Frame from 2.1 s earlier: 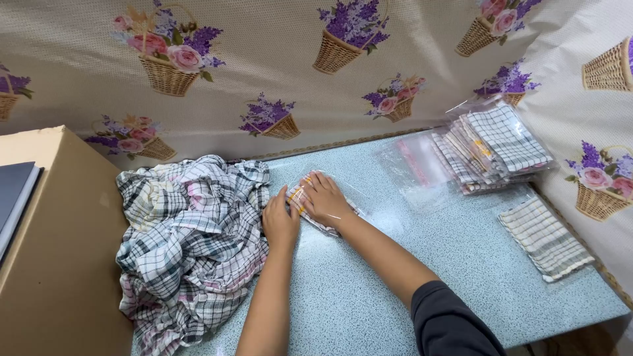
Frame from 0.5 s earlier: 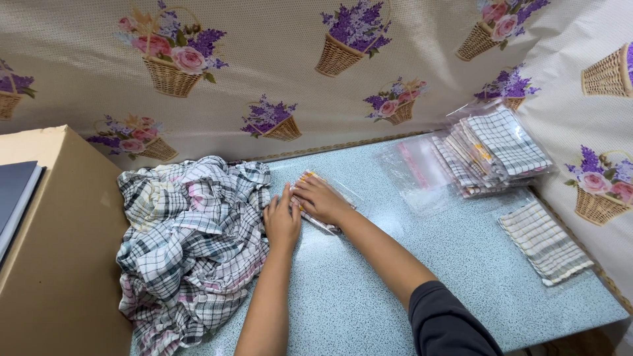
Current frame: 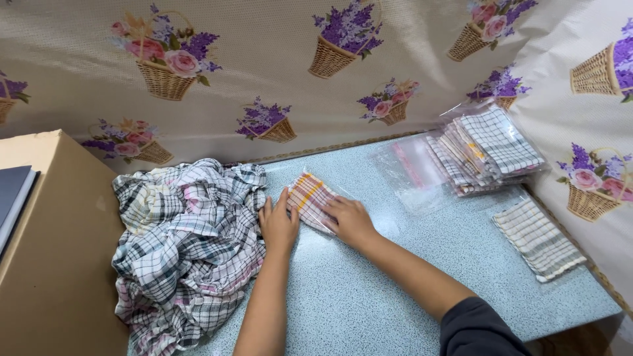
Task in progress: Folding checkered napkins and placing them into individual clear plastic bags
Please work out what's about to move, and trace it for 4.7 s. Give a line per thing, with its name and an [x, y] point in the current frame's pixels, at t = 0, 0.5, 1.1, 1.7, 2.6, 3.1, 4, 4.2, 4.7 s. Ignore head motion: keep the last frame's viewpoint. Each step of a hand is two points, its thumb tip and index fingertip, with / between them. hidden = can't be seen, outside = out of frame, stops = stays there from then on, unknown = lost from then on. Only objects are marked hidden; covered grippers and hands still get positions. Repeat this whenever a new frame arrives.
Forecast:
left hand: [294, 209]/[287, 190] [302, 208]/[297, 192] [301, 212]/[301, 201] [327, 216]/[318, 200] [328, 220]/[308, 198] [330, 224]/[310, 198] [334, 219]/[321, 198] [339, 227]/[328, 204] [331, 234]/[330, 229]
right hand: [323, 222]/[320, 208] [329, 208]/[328, 202] [327, 214]/[331, 202] [331, 220]/[335, 196] [331, 214]/[333, 197] [333, 219]/[334, 197] [359, 188]/[354, 183] [358, 188]/[354, 185] [365, 185]/[362, 180]

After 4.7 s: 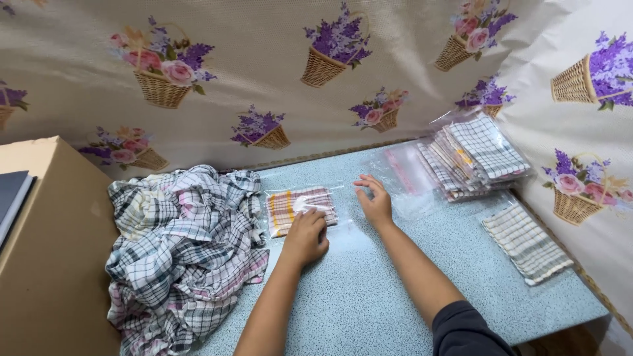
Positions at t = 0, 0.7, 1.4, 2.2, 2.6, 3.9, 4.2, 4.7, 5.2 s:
orange-striped checkered napkin in clear plastic bag: [302, 210] [334, 216] [318, 226] [314, 193] [312, 189] [320, 207] [325, 210] stops
left hand: [324, 238]/[323, 233] [292, 205]/[292, 206] [332, 239]/[323, 243] [296, 226]/[296, 219] [293, 222]/[284, 208] [297, 221]/[294, 217] [303, 221]/[302, 220] [305, 222]/[302, 221] [296, 220]/[299, 218]
right hand: [358, 189]/[355, 185] [390, 181]/[365, 179] [337, 211]/[325, 211] [350, 193]/[356, 179] [352, 196]/[360, 179] [328, 222]/[314, 221] [319, 220]/[307, 215] [310, 216]/[304, 211] [311, 224]/[302, 207]

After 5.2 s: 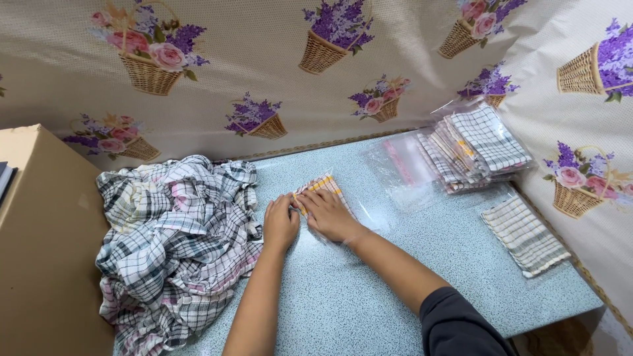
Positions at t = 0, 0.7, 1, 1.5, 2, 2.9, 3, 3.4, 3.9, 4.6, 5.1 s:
left hand: [293, 212]/[296, 211] [297, 209]/[292, 196] [299, 211]/[293, 195] [298, 211]/[293, 194] [299, 210]/[294, 193] [299, 211]/[291, 193] [300, 211]/[290, 193] [298, 210]/[290, 193] [297, 207]/[294, 197] [305, 209]/[305, 197] [302, 214]/[292, 200]
right hand: [309, 216]/[299, 199] [305, 209]/[301, 201] [306, 211]/[295, 196] [308, 214]/[295, 198] [310, 215]/[305, 202] [311, 207]/[295, 194] [311, 208]/[295, 194] [310, 209]/[295, 195] [304, 215]/[304, 195] [310, 227]/[302, 211] [332, 210]/[327, 200]

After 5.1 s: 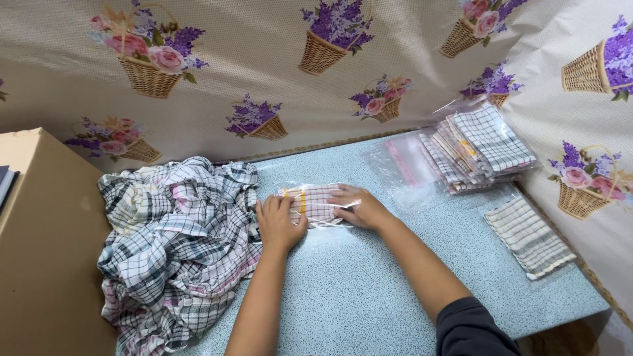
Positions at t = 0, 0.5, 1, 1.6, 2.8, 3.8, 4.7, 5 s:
left hand: [303, 216]/[292, 201] [306, 216]/[307, 195] [311, 216]/[307, 195] [308, 209]/[307, 194] [313, 217]/[307, 198] stops
right hand: [332, 212]/[327, 202] [337, 203]/[338, 203] [331, 216]/[334, 201] [333, 222]/[335, 186] [300, 225]/[302, 199] [318, 212]/[317, 193] [317, 214]/[316, 193] [317, 214]/[312, 195]

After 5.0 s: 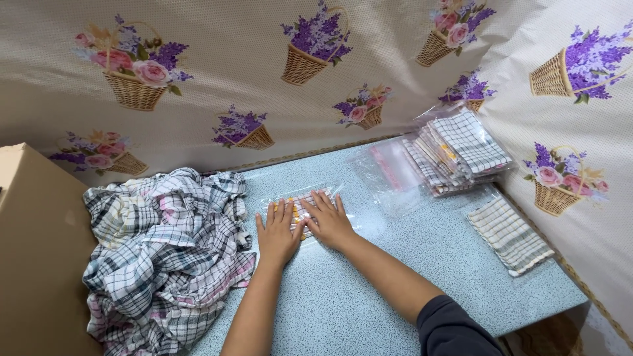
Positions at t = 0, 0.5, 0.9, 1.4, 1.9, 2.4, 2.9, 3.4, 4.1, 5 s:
orange-striped checkered napkin in clear plastic bag: [303, 212] [323, 210] [318, 214] [313, 232] [341, 215] [456, 269] [529, 218] [507, 229] stops
left hand: [305, 219]/[292, 203] [301, 222]/[289, 212] [301, 218]/[291, 211] [292, 218]/[296, 216] [313, 207]/[321, 195] [470, 247]/[459, 252] [501, 220]/[491, 234] [414, 212]/[409, 195] [293, 213]/[275, 197] [326, 226]/[323, 201]
right hand: [305, 219]/[300, 201] [327, 204]/[330, 187] [319, 207]/[323, 185] [335, 186]/[335, 175] [329, 202]/[330, 182] [325, 200]/[327, 189] [324, 200]/[327, 189] [326, 203]/[328, 190] [325, 203]/[328, 190] [317, 206]/[324, 186]

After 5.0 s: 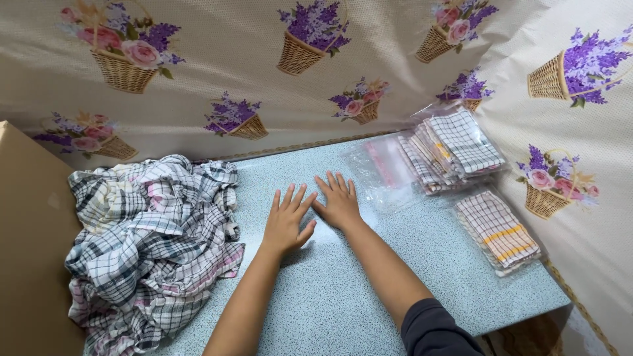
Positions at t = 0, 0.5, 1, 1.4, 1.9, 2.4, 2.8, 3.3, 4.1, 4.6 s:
gray-green and white checkered napkin: hidden hidden hidden hidden [217, 174] [217, 174] [217, 174] [219, 168] [271, 177] [303, 188]
left hand: [316, 219]/[315, 193] [299, 210]/[277, 190] [302, 212]/[276, 192] [300, 212]/[276, 191] [260, 189]/[258, 181] [213, 195]/[192, 185] [253, 200]/[238, 183] [246, 188]/[230, 174] [262, 193]/[263, 164] [265, 189]/[266, 179]
right hand: [308, 198]/[316, 178] [308, 198]/[317, 178] [309, 189]/[312, 175] [312, 217]/[298, 178] [328, 183]/[325, 180] [327, 184]/[324, 182] [325, 186]/[323, 183] [324, 186]/[322, 184] [292, 221]/[296, 194] [329, 186]/[320, 180]

